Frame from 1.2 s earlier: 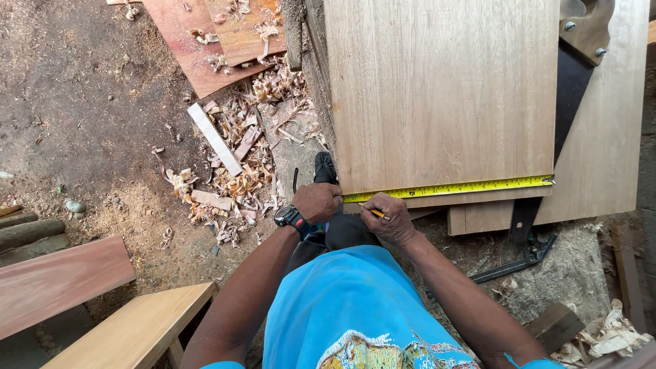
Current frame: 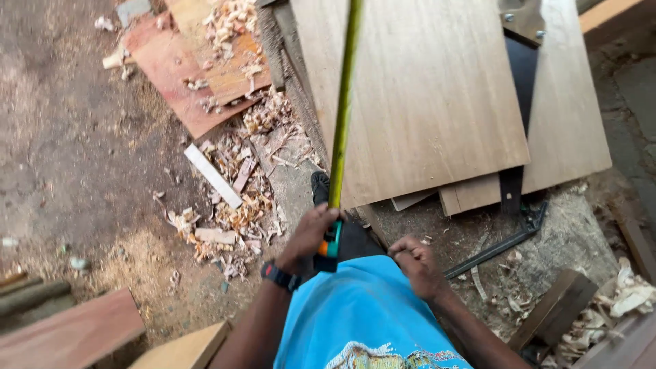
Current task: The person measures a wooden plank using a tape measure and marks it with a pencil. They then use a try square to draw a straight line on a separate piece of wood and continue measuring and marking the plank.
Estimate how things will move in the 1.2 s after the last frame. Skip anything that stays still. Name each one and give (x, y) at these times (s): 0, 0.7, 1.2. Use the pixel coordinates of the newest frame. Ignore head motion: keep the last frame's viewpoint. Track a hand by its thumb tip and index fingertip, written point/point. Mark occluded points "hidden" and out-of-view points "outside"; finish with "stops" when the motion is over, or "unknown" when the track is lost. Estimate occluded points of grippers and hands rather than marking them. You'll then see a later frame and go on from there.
green and orange tape measure with yellow blade: (329, 242) (363, 270) (430, 303)
left hand: (338, 213)/(345, 222) (356, 237)/(366, 242) (414, 275)/(423, 272)
right hand: (397, 256)/(393, 254) (361, 305)/(376, 261) (438, 332)/(434, 309)

